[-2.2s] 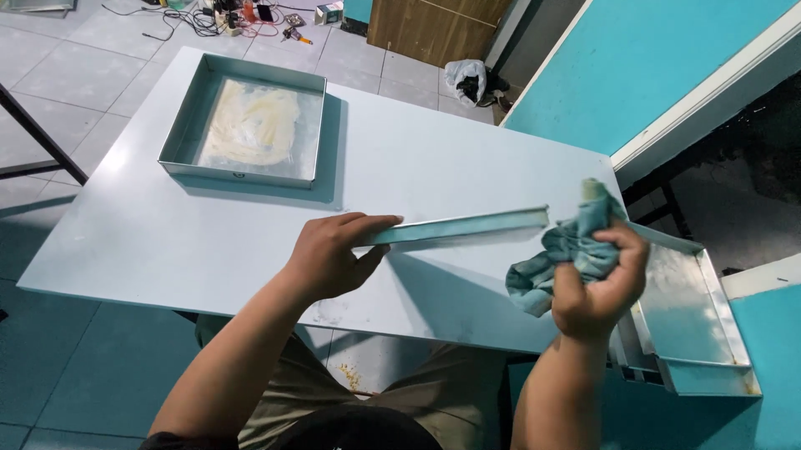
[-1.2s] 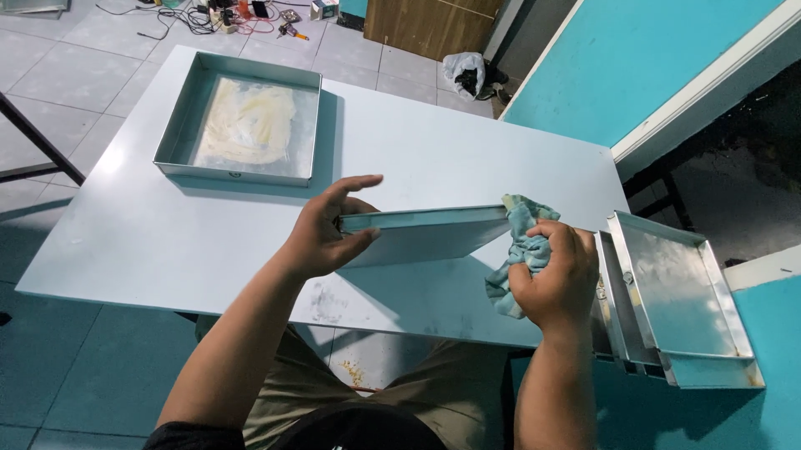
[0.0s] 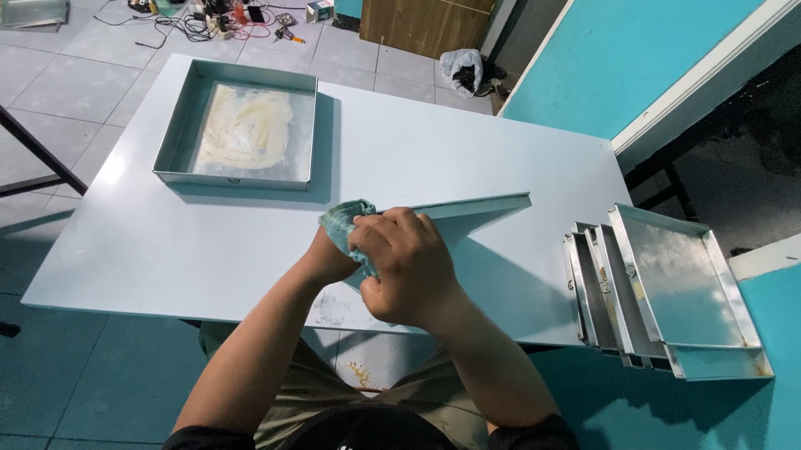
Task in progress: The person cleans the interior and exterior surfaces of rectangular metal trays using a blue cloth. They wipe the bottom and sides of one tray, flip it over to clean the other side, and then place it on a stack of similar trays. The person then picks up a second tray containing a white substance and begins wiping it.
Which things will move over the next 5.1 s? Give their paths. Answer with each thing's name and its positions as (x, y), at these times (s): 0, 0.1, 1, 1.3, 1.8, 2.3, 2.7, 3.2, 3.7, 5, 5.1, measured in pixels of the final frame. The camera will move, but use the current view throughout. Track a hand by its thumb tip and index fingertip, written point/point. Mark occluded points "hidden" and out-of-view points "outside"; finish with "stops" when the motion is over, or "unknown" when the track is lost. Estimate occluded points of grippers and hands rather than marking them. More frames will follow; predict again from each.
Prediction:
shallow metal tray: (432, 228) (434, 229) (429, 227) (416, 235) (410, 260) (402, 251) stops
blue cloth: (348, 229) (354, 231) (358, 228) (440, 225) (471, 264) (454, 277) (448, 292) (452, 240) (429, 294) (452, 265) (425, 267)
left hand: (390, 246)/(388, 238) (389, 247)/(386, 238) (381, 244)/(379, 241) (373, 241)/(372, 238) (376, 212)/(359, 204) (380, 237)/(355, 193) (405, 295)/(386, 249) (407, 296)/(390, 254) (409, 311)/(387, 253) stops
right hand: (384, 276)/(349, 249) (396, 278)/(362, 251) (394, 279)/(361, 250) (459, 255)/(442, 230) (481, 275)/(475, 248) (460, 288)/(460, 252) (454, 300)/(447, 270) (448, 230)/(455, 210) (421, 299)/(418, 273) (450, 269)/(451, 241) (424, 275)/(420, 247)

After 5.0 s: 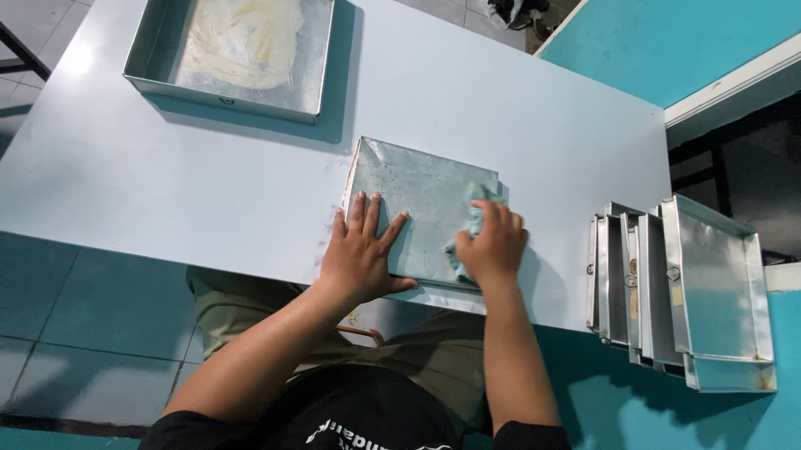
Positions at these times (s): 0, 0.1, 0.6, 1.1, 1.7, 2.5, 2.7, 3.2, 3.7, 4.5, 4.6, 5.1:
shallow metal tray: (421, 212) (421, 213) (420, 219) (429, 223) (432, 224) (432, 223) (429, 223) (429, 223) (422, 229) (424, 230) stops
blue cloth: (471, 233) (440, 232) (463, 244) (474, 243) (427, 249) (401, 244) (475, 234) (365, 236) (480, 208) (472, 200) (456, 203) (438, 241)
left hand: (418, 284)/(404, 214) (418, 283)/(403, 214) (414, 290)/(397, 215) (361, 252)/(354, 217) stops
right hand: (468, 237)/(474, 206) (438, 240)/(439, 208) (465, 249)/(468, 216) (472, 254)/(476, 222) (425, 260)/(422, 222) (398, 248)/(389, 216) (476, 227)/(479, 198) (368, 251)/(357, 224) (486, 191)/(491, 173) (472, 193)/(481, 164) (456, 200)/(463, 170) (441, 245)/(432, 208)

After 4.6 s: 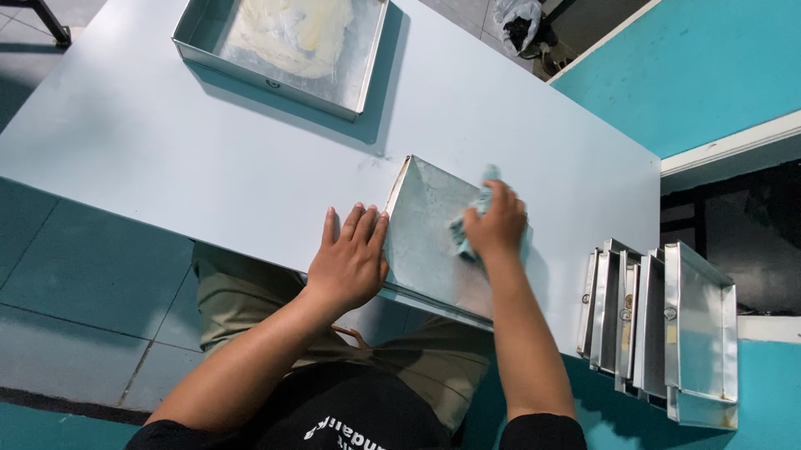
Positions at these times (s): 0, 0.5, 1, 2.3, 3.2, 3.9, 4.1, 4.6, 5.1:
blue cloth: (473, 217) (455, 252) (411, 239) (490, 265) (497, 270) (450, 254) (501, 267) (414, 258) (445, 243)
right hand: (474, 214)/(485, 186) (457, 256)/(453, 219) (405, 257)/(404, 217) (486, 275)/(494, 244) (495, 278)/(505, 248) (445, 264)/(449, 231) (500, 271)/(511, 245) (411, 263)/(406, 226) (441, 250)/(442, 221)

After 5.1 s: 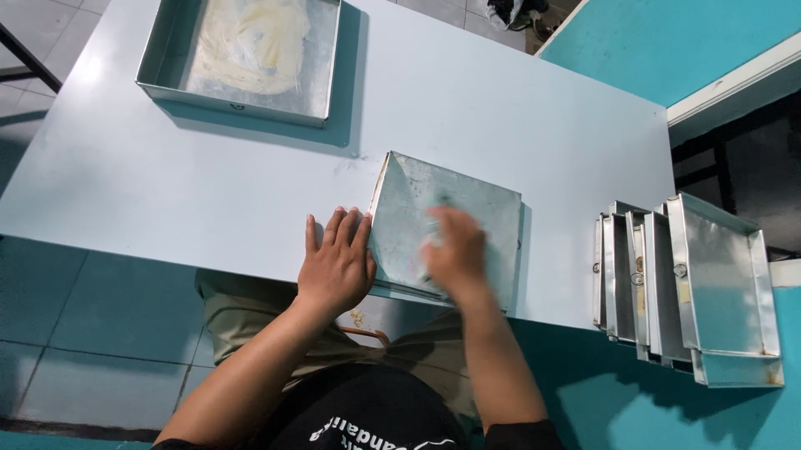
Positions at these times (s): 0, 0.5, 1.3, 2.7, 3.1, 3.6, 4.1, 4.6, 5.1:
shallow metal tray: (444, 233) (446, 233) (437, 229) (446, 227) (444, 226) (440, 227) (470, 203) (438, 252) (429, 248)
blue cloth: (434, 235) (494, 225) (425, 260) (390, 254) (480, 271) (507, 296) (539, 293) (529, 347) (538, 327)
left hand: (370, 254)/(368, 221) (370, 255)/(369, 222) (367, 254)/(364, 221) (372, 253)/(367, 219) (369, 252)/(366, 219) (364, 250)/(361, 205) (364, 234)/(376, 195) (347, 226)/(357, 220) (354, 207)/(366, 208)
right hand: (432, 243)/(428, 214) (493, 222)/(498, 193) (428, 268)/(407, 233) (399, 281)/(375, 246) (484, 274)/(483, 237) (512, 287)/(513, 249) (546, 292)/(570, 244) (518, 324)/(532, 263) (538, 320)/(547, 278)

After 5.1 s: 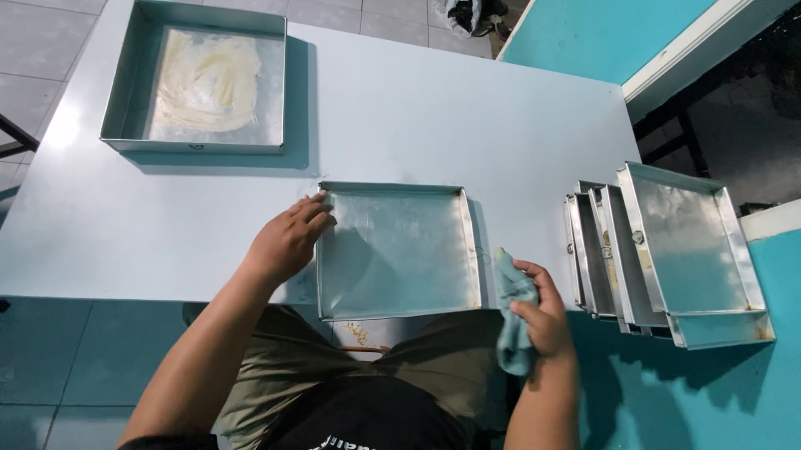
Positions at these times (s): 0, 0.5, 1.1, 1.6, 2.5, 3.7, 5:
shallow metal tray: (397, 251) (401, 237) (396, 240) (395, 240) (391, 236) (393, 234) (396, 241)
blue cloth: (514, 312) (448, 257) (436, 238) (437, 227) (359, 258) (341, 269) (435, 219)
left hand: (318, 223)/(330, 222) (402, 316)/(398, 305) (403, 311)/(393, 310) (406, 311)/(397, 310) (401, 307)/(390, 307) (337, 302)/(323, 295) (342, 309)/(321, 297)
right hand: (513, 306)/(517, 264) (434, 274)/(449, 241) (435, 236)/(429, 211) (439, 216)/(433, 197) (379, 263)/(344, 257) (369, 277)/(335, 280) (442, 220)/(429, 200)

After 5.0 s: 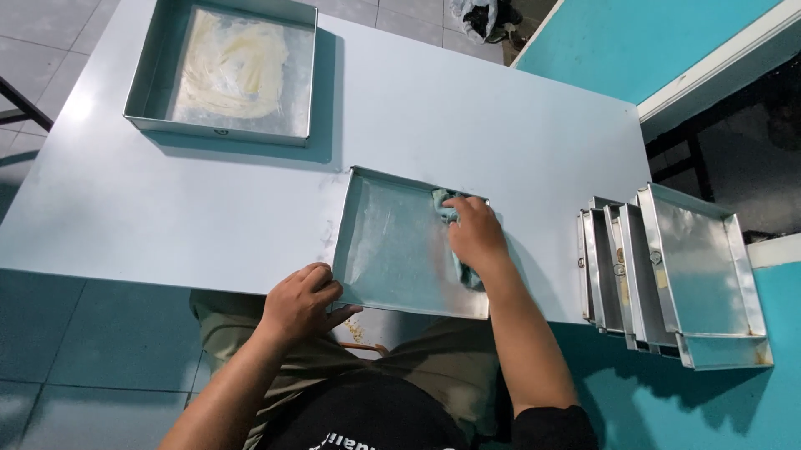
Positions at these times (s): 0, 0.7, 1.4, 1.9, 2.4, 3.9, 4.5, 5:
blue cloth: (451, 225) (448, 229) (379, 237) (351, 253) (361, 186) (355, 200) (469, 235) (474, 284)
right hand: (457, 227)/(446, 206) (452, 232)/(440, 214) (386, 254)/(372, 241) (360, 272)/(343, 260) (362, 197)/(351, 191) (355, 212)/(345, 209) (459, 201)/(458, 205) (459, 275)/(455, 271)

